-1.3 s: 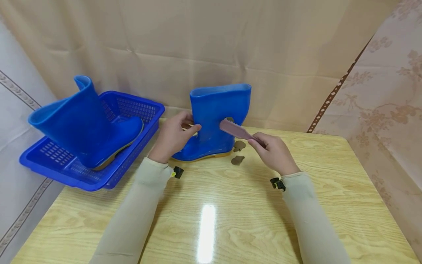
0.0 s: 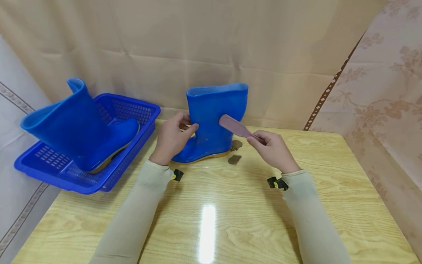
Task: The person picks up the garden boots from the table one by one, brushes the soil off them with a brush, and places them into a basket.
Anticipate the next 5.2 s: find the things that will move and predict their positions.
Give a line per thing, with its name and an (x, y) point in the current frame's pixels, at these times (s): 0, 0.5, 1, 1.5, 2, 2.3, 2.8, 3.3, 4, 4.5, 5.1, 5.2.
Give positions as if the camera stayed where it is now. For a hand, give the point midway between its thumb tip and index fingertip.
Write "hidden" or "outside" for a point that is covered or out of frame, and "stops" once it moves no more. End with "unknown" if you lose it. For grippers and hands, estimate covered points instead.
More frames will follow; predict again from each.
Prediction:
mauve plastic brush: (239, 129) (237, 131) (241, 133) (239, 131) (238, 137) (240, 129) (244, 130) (240, 131) (248, 138) (260, 128) (262, 113) (261, 115)
right hand: (248, 141) (247, 143) (252, 144) (249, 141) (248, 146) (248, 139) (254, 141) (250, 142) (259, 148) (270, 140) (266, 133) (265, 134)

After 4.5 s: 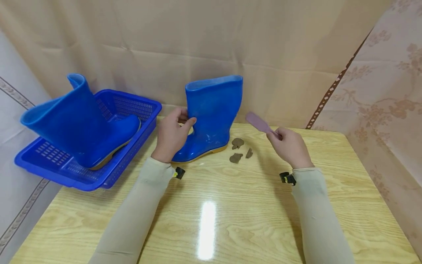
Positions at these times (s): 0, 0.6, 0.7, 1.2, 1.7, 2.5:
blue rubber garden boot: (210, 120) (210, 120) (210, 120) (210, 120) (191, 102) (158, 86)
mauve plastic brush: (262, 126) (265, 111) stops
left hand: (194, 115) (197, 118) (198, 120) (196, 121) (180, 108) (145, 87)
right hand: (273, 139) (269, 131) stops

